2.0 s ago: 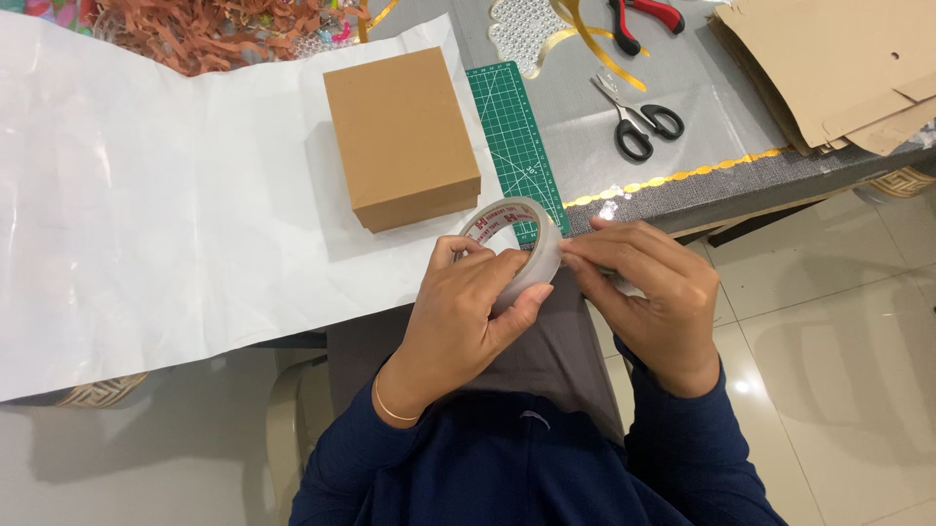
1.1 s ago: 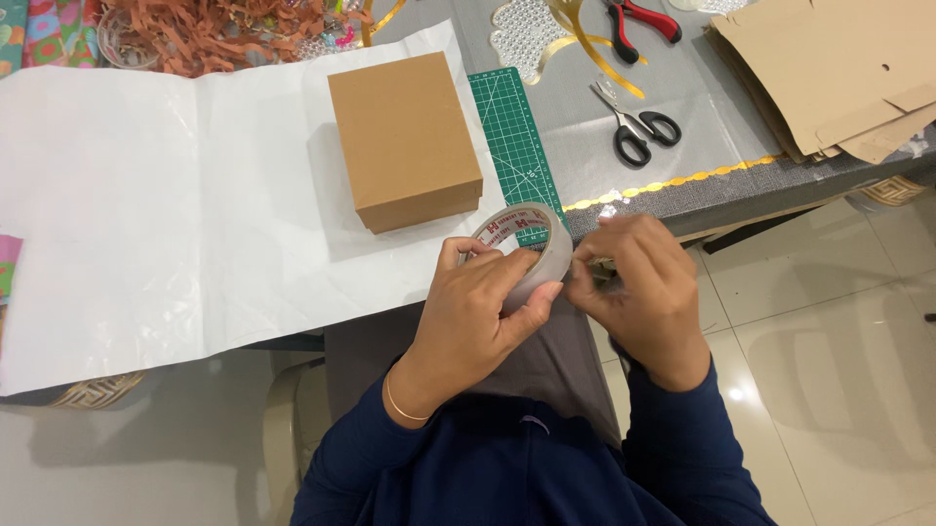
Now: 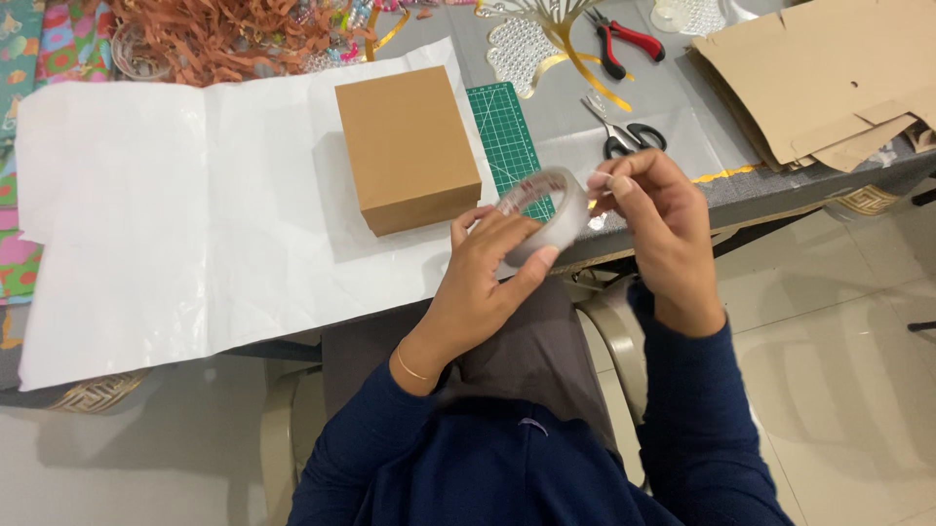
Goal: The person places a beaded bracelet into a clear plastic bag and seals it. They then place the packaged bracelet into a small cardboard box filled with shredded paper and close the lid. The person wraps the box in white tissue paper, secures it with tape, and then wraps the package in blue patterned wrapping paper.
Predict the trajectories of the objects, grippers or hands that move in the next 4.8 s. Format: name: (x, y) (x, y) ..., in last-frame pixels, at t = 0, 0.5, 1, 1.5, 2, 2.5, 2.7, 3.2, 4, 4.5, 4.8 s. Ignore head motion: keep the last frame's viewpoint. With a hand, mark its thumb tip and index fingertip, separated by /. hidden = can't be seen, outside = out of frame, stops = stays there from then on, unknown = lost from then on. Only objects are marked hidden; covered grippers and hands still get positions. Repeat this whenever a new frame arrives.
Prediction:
roll of clear tape: (541, 215) (584, 183) (556, 154) (544, 149) (544, 156) (542, 154) (543, 152) (544, 146) (606, 119) stops
black-handled scissors: (624, 134) (624, 134) (624, 134) (632, 134) (640, 136) (632, 125) (629, 126) (652, 119) (672, 131) stops
small piece of clear tape: hidden hidden hidden hidden hidden hidden hidden (549, 82) (525, 80) (541, 85) (546, 81)
left hand: (557, 255)/(552, 235) (601, 120)/(586, 124) (572, 99)/(561, 106) (561, 90)/(549, 94) (566, 95)/(557, 96) (565, 94)/(556, 96) (563, 87)/(555, 90) (551, 69)/(545, 78) (531, 66)/(520, 77) (535, 82)/(529, 95) (540, 82)/(529, 90)
right hand: (617, 180)/(611, 186) (606, 114)/(610, 123) (646, 98)/(640, 112) (648, 150)/(646, 123) (642, 157)/(642, 108) (631, 149)/(633, 109) (632, 149)/(632, 112) (656, 142)/(670, 106) (566, 166)/(593, 66) (542, 87)/(553, 90) (553, 72)/(557, 87)

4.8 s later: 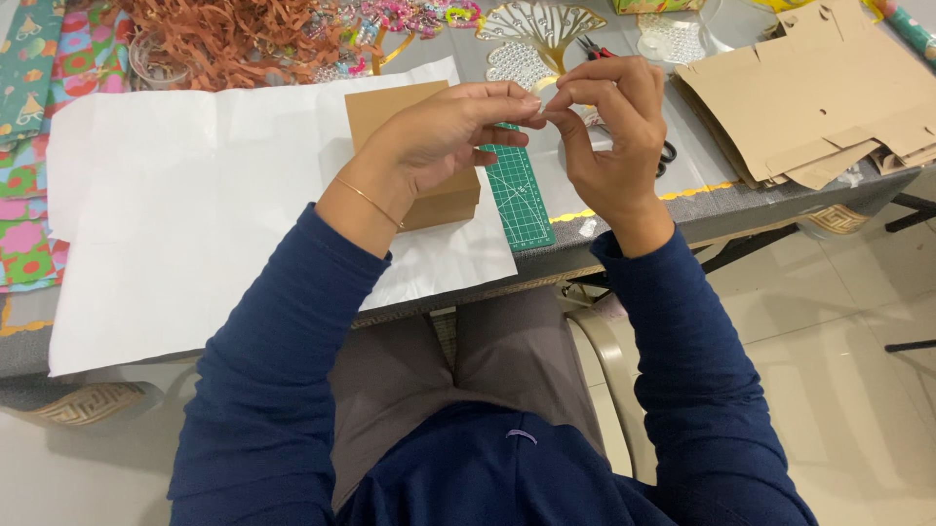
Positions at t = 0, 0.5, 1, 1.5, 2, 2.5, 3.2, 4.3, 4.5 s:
small brown cardboard box: (412, 153) (412, 153) (403, 140) (421, 172) (437, 208) (419, 211) (408, 196) (379, 197) (379, 198)
blue patterned wrapping paper with white back: (241, 213) (241, 213) (265, 176) (327, 125) (404, 141) (392, 144) (380, 141) (343, 145) (342, 145)
small piece of clear tape: (544, 102) (497, 53) hidden hidden hidden (526, 229) (520, 215) hidden hidden
left hand: (539, 103)/(528, 110) (371, 322)/(345, 256) (227, 308)/(245, 286) (210, 233)/(244, 198) (446, 316)/(456, 310) (442, 283)/(437, 297) (434, 254)/(432, 280) (437, 261)/(439, 256) (438, 262)/(440, 259)
right hand: (551, 94)/(555, 107) (506, 98)/(495, 50) (471, 81)/(472, 31) (577, 183)/(585, 130) (595, 268)/(623, 207) (515, 283)/(535, 231) (505, 250)/(525, 215) (474, 254)/(482, 260) (472, 253)/(481, 261)

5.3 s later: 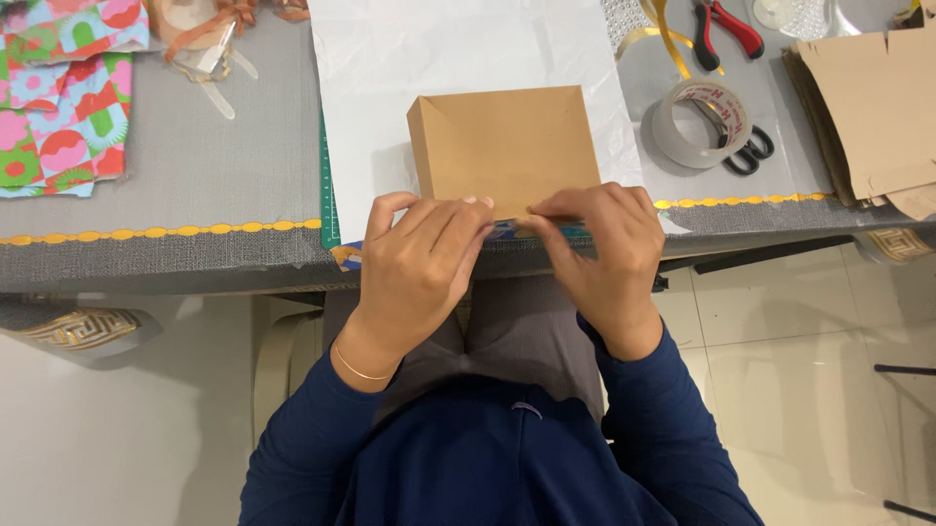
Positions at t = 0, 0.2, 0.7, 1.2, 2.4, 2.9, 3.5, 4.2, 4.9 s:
blue patterned wrapping paper with white back: (468, 61) (464, 55) (471, 33) (480, 56) (494, 36) (560, 21) (534, 202) (511, 209) (518, 217)
left hand: (485, 218)/(489, 213) (487, 218)/(492, 213) (482, 191)/(475, 170) outside outside unknown
right hand: (532, 203)/(542, 203) (534, 203)/(534, 215) (531, 204)/(524, 196) (525, 202)/(519, 186) (513, 211)/(521, 187) (534, 198)/(523, 188) (511, 230)/(510, 200) (522, 343)/(533, 292) (555, 275)/(539, 270)

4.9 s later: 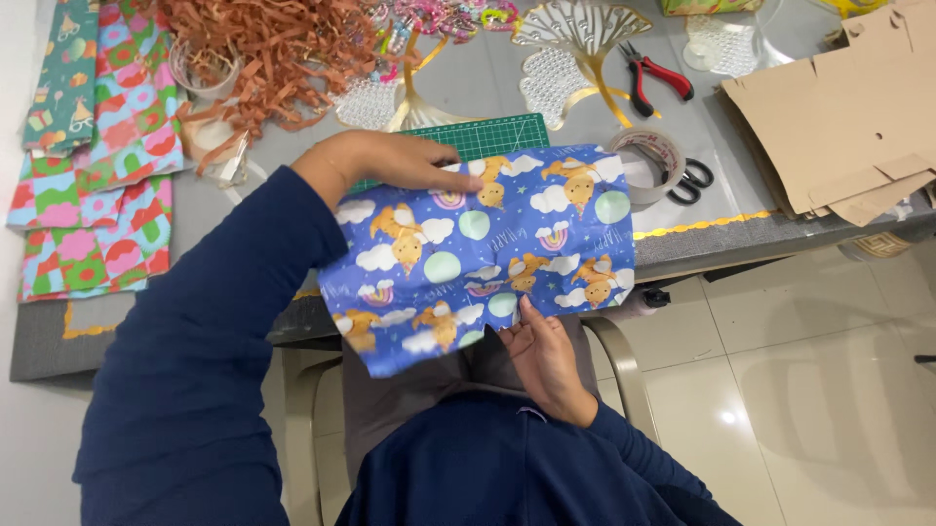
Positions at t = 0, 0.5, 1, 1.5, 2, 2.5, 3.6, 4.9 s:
blue patterned wrapping paper with white back: (483, 248) (502, 182) (500, 140) (443, 181) (452, 190) (453, 189) (454, 194) (449, 208)
left hand: (481, 175)/(453, 169) (432, 149)/(435, 120) (414, 136)/(428, 111) (451, 256)/(465, 234) (406, 232)/(392, 224) (402, 226)/(385, 229) (451, 261)/(475, 236) (489, 236)/(466, 241)
right hand: (527, 298)/(510, 294) (592, 234)/(571, 217) (582, 77)/(572, 97) (447, 178)/(448, 176) (477, 260)/(470, 220) (502, 215)/(509, 212) (485, 240)/(468, 230) (624, 196)/(629, 182)

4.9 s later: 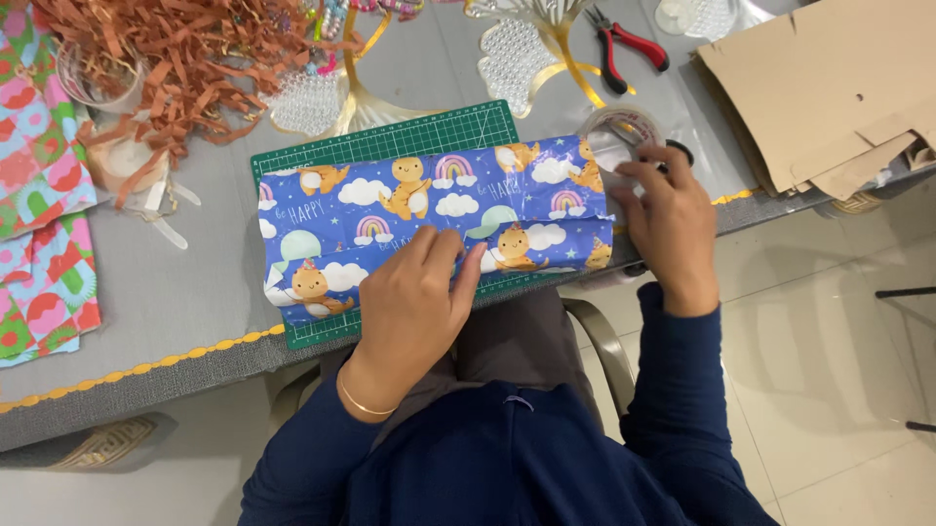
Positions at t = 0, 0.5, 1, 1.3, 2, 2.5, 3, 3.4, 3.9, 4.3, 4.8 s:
roll of clear tape: (622, 143) (684, 179) (519, 277) (503, 295) (462, 174) (465, 142) (469, 157) (470, 161) (468, 151) (464, 161) (692, 107)
black-handled scissors: (673, 153) (673, 153) (673, 153) (673, 153) (641, 125) (636, 101) (568, 113) (559, 115) (552, 108) (535, 159) (668, 98)
blue patterned wrapping paper with white back: (434, 219) (426, 226) (416, 252) stops
left hand: (483, 251)/(457, 257) (497, 283)/(485, 283) (476, 315)/(468, 282) (447, 301)/(444, 297) (454, 98)/(437, 104) (469, 71)/(452, 71) (478, 96)/(458, 95) (474, 103)/(460, 97) (470, 59)/(464, 68) (468, 27)/(457, 45) (393, 167)/(383, 185)
right hand: (621, 183)/(626, 168) (659, 232)/(674, 226) (541, 312)/(533, 317) (533, 314)/(523, 320) (655, 130)/(660, 120) (646, 124)/(640, 82) (596, 141)/(561, 82) (584, 132)/(549, 88) (573, 141)/(534, 79) (490, 196)/(519, 138) (660, 131)/(667, 85)

